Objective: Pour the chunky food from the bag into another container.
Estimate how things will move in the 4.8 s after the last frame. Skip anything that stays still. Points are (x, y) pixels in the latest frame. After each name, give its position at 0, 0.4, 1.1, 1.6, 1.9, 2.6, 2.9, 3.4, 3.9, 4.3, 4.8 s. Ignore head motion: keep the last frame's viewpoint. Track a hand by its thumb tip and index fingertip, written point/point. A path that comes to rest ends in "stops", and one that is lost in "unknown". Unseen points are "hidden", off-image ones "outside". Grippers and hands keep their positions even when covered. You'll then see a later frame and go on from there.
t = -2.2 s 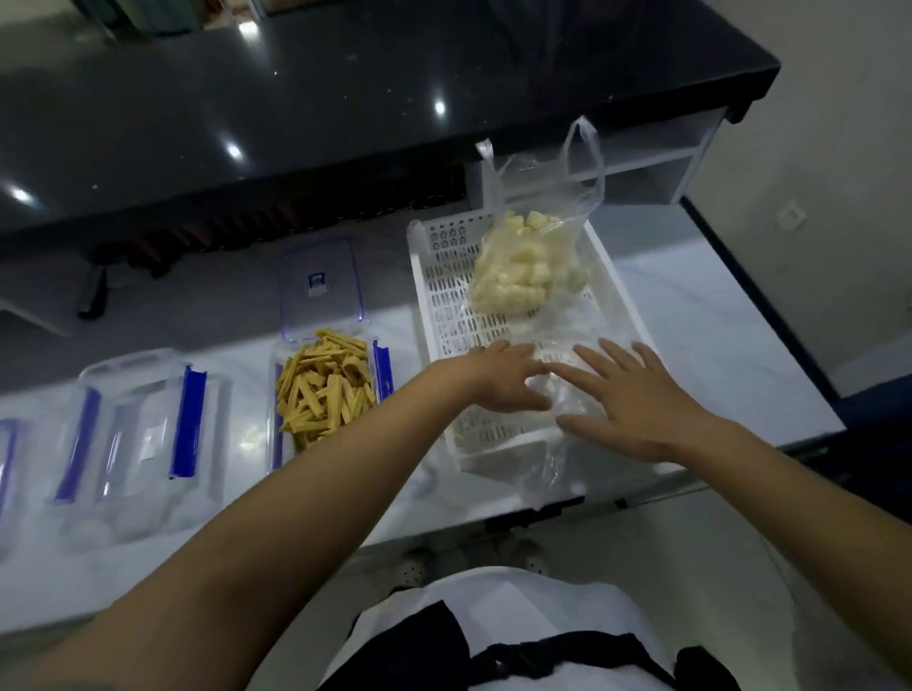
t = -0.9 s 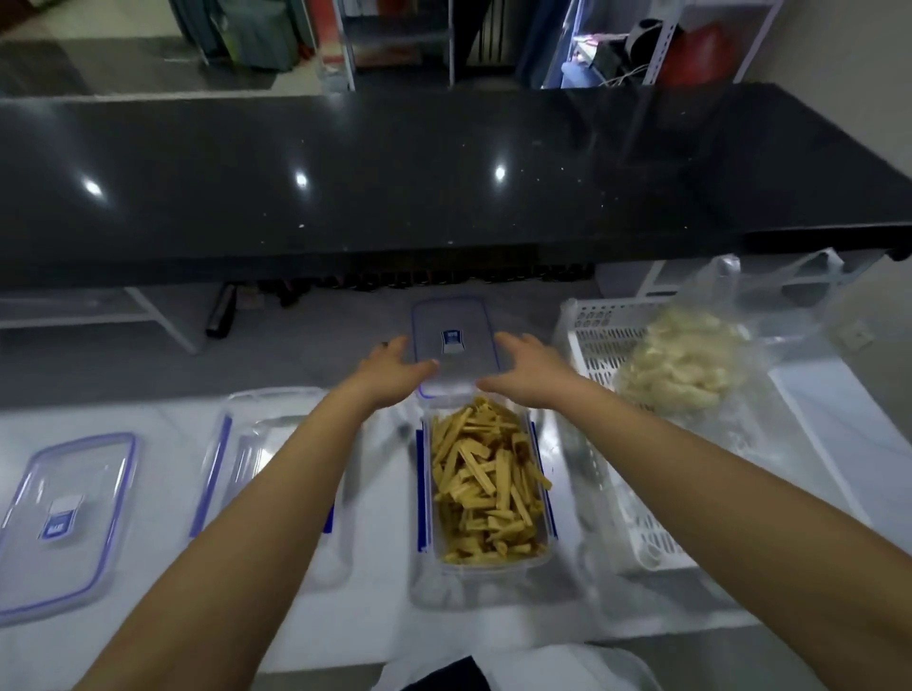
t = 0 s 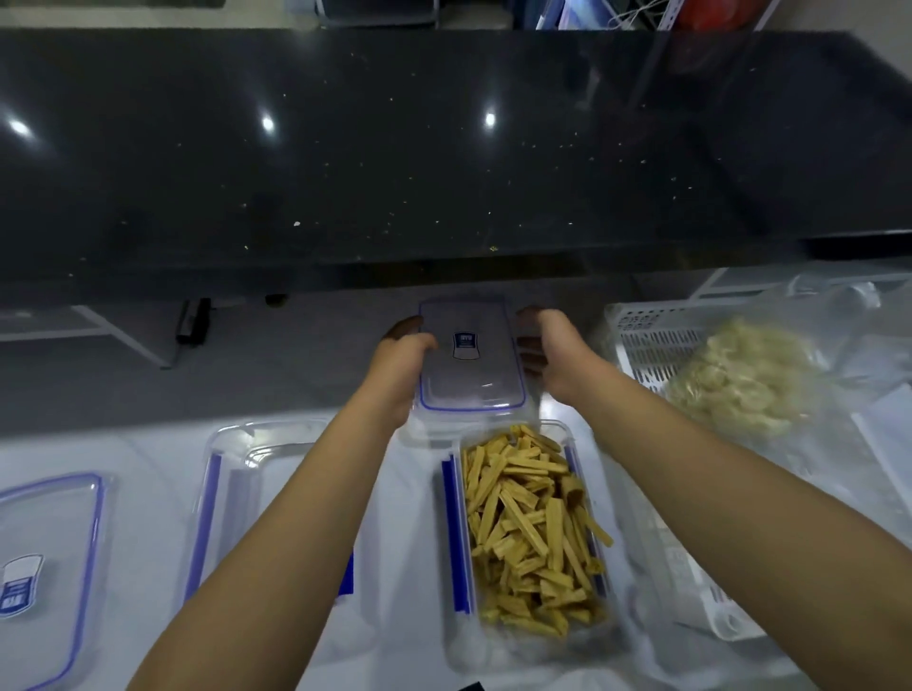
clear lid with blue rim: (469, 352) (522, 416) (549, 545) (537, 508) (539, 538) (535, 520) (538, 533) (530, 533) (529, 532) (528, 533) (495, 552)
left hand: (433, 347)/(434, 335) (461, 436)/(463, 380) (462, 560)/(446, 506) (452, 562)/(441, 517) (446, 570)/(439, 515) (460, 581)/(448, 531) (457, 581)/(447, 528) (456, 582)/(446, 528) (483, 568)/(460, 510) (488, 569)/(457, 505) (462, 595)/(419, 528)
right hand: (517, 319)/(509, 326) (590, 357)/(574, 359) (509, 647)/(533, 510) (469, 589)/(514, 477) (471, 628)/(521, 508) (466, 590)/(514, 477) (468, 614)/(519, 500) (477, 584)/(508, 501) (516, 607)/(501, 502) (574, 530)/(596, 448) (541, 572)/(548, 555)

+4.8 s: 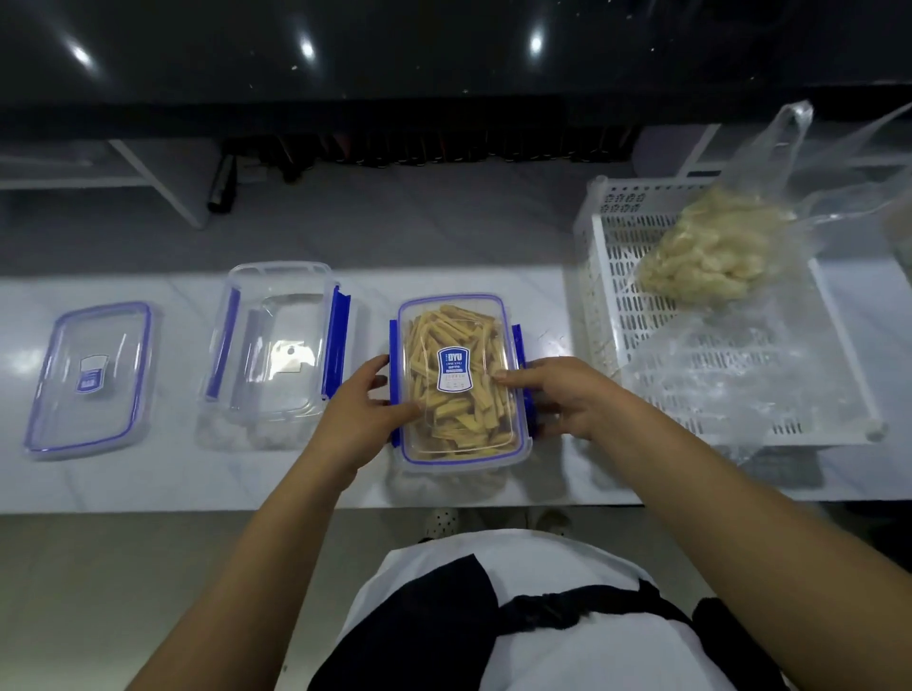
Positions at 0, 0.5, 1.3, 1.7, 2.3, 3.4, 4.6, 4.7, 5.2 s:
clear lid with blue rim: (456, 373) (455, 374) (461, 378) (460, 379) (460, 380) (463, 381) (499, 331) stops
left hand: (422, 396)/(395, 352) (416, 394)/(396, 351) (425, 399)/(405, 348) (405, 403)/(401, 356) (419, 406)/(402, 354) (420, 401)/(409, 350) (462, 390)/(441, 312) (469, 377)/(447, 297) (759, 187)/(828, 79)
right hand: (489, 383)/(503, 383) (499, 386)/(509, 368) (509, 421)/(511, 364) (505, 420)/(518, 378) (506, 422)/(514, 386) (504, 393)/(510, 370) (486, 397)/(502, 336) (502, 384)/(523, 314) (911, 209)/outside

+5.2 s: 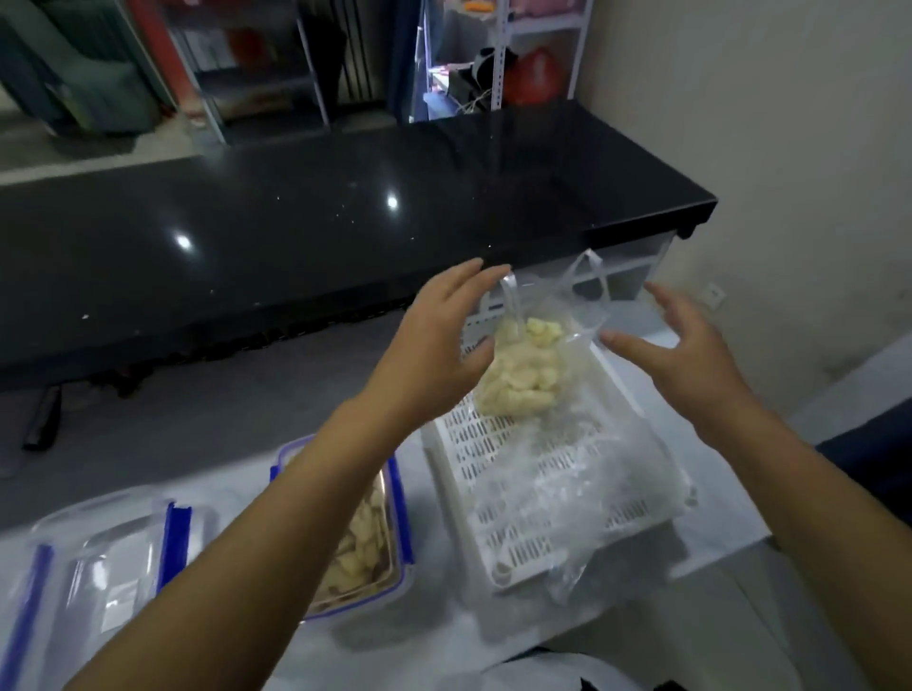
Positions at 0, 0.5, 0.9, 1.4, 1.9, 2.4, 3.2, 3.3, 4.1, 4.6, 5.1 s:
clear plastic bag for food chunks: (530, 353) (530, 351) (540, 340) (507, 346) outside (197, 559) (192, 484) (203, 485) (213, 491) (213, 492) (204, 494)
pale yellow food chunks: (522, 370) (528, 362) (543, 355) (511, 370) outside (211, 577) (206, 473) (213, 474) (210, 483) (216, 475) (204, 477)
left hand: (492, 340)/(501, 262) (555, 295)/(589, 278) (586, 239)/(564, 247) (562, 197)/(580, 157) outside outside outside outside outside outside outside
right hand: (600, 332)/(643, 277) (562, 360)/(578, 291) (590, 391)/(601, 316) (514, 430)/(547, 322) outside outside/(193, 567) (183, 548)/(162, 504) (189, 551)/(170, 507) (184, 534)/(163, 493) (175, 527)/(151, 492) (153, 528)/(131, 495)

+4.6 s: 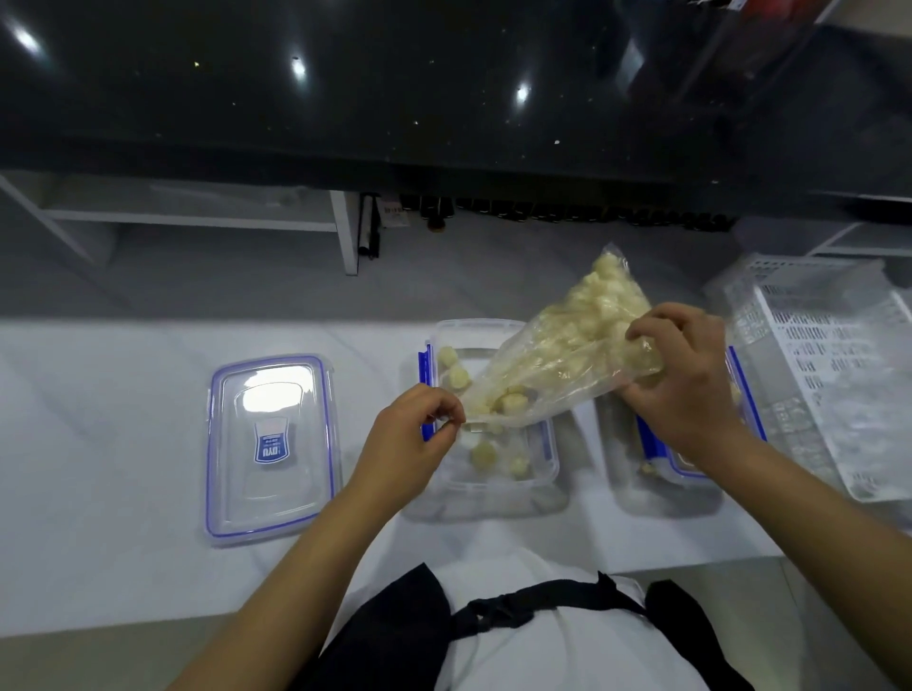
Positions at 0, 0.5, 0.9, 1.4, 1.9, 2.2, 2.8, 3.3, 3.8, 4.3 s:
clear plastic bag for food chunks: (567, 349) (557, 348) (550, 347) (541, 357) (532, 362) (508, 377) (510, 382) (513, 380) (517, 379) (530, 356)
pale yellow food chunks: (584, 336) (572, 334) (556, 336) (534, 363) (517, 379) (497, 392) (500, 398) (502, 398) (505, 396) (511, 380)
left hand: (455, 423)/(464, 421) (452, 429)/(461, 427) (451, 435)/(461, 432) (442, 441)/(456, 430) (440, 445)/(454, 425) (453, 452)/(469, 446) (453, 448)/(466, 441) (453, 449)/(466, 442) (454, 447)/(468, 440) (447, 441)/(457, 430)
right hand: (622, 373)/(629, 337) (613, 368)/(619, 335) (611, 363)/(606, 329) (605, 356)/(602, 326) (583, 353)/(582, 317) (535, 364)/(536, 334) (557, 380)/(549, 344) (559, 343)/(557, 355) (563, 349)/(561, 346) (594, 287)/(590, 287)

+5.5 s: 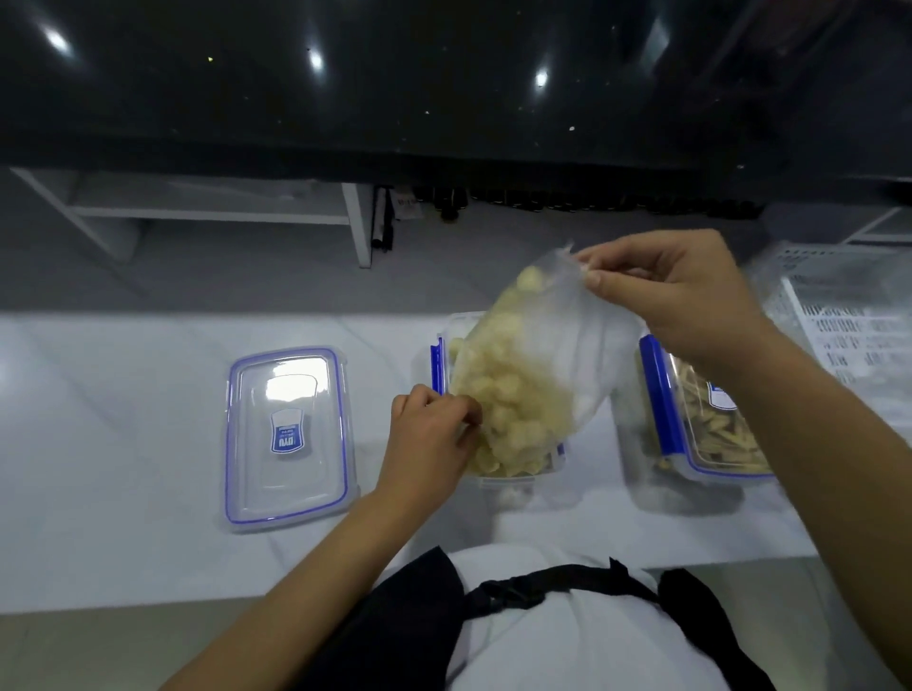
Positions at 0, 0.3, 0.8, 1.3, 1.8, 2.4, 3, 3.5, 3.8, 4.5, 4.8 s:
clear plastic bag for food chunks: (539, 353) (538, 348) (543, 340) (535, 354) (551, 349) (555, 330) (574, 309) (586, 299) (599, 293) (605, 316) (611, 332)
left hand: (474, 430)/(477, 422) (476, 431)/(479, 424) (465, 399)/(472, 389) (495, 283)/(503, 265) (497, 266)/(502, 258) (500, 236)/(506, 224) (500, 224)/(513, 207) (519, 204)/(535, 184) (534, 196)/(551, 179) (527, 201)/(542, 182) (545, 205)/(568, 187)
right hand: (581, 279)/(575, 270) (590, 272)/(596, 268) (592, 297)/(597, 296) (585, 321)/(652, 223) (622, 343)/(625, 335) (636, 335)/(635, 328) (656, 324)/(653, 318) (671, 317)/(667, 310) (687, 300)/(683, 293) (704, 295)/(696, 283) (711, 308)/(703, 295)

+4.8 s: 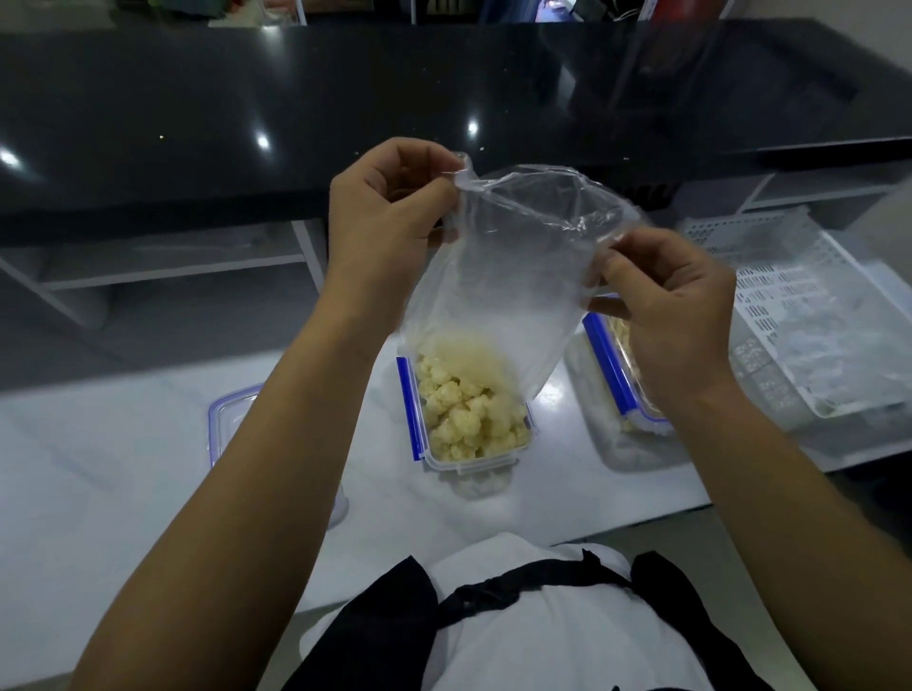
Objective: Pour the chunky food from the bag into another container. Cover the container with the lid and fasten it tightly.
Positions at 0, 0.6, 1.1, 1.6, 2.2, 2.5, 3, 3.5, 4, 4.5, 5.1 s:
clear lid with blue rim: (229, 419) (229, 419) (229, 419) (229, 419) (229, 419) (229, 419) (229, 419) (229, 419) (256, 458) (370, 352) (468, 375)
clear plastic bag for food chunks: (510, 271) (565, 234) (666, 289) (817, 293) (815, 326) (779, 305) stops
left hand: (450, 192)/(461, 171) (501, 205)/(501, 125) (632, 356)/(575, 231) (763, 297)/(781, 247) (806, 320)/(769, 293) (814, 315)/(776, 283) (562, 367)/(486, 335) (261, 490)/(209, 477) (193, 434)/(205, 437) (291, 347)/(322, 338) (406, 372)/(407, 359)
right hand: (603, 254)/(595, 246) (672, 216)/(675, 209) (753, 292)/(760, 289) (908, 281)/outside (788, 300)/(769, 266) (782, 297)/(764, 266) (670, 324)/(627, 279) (341, 482)/(325, 415) (294, 385)/(289, 402) (412, 334)/(414, 306) (443, 396)/(482, 335)

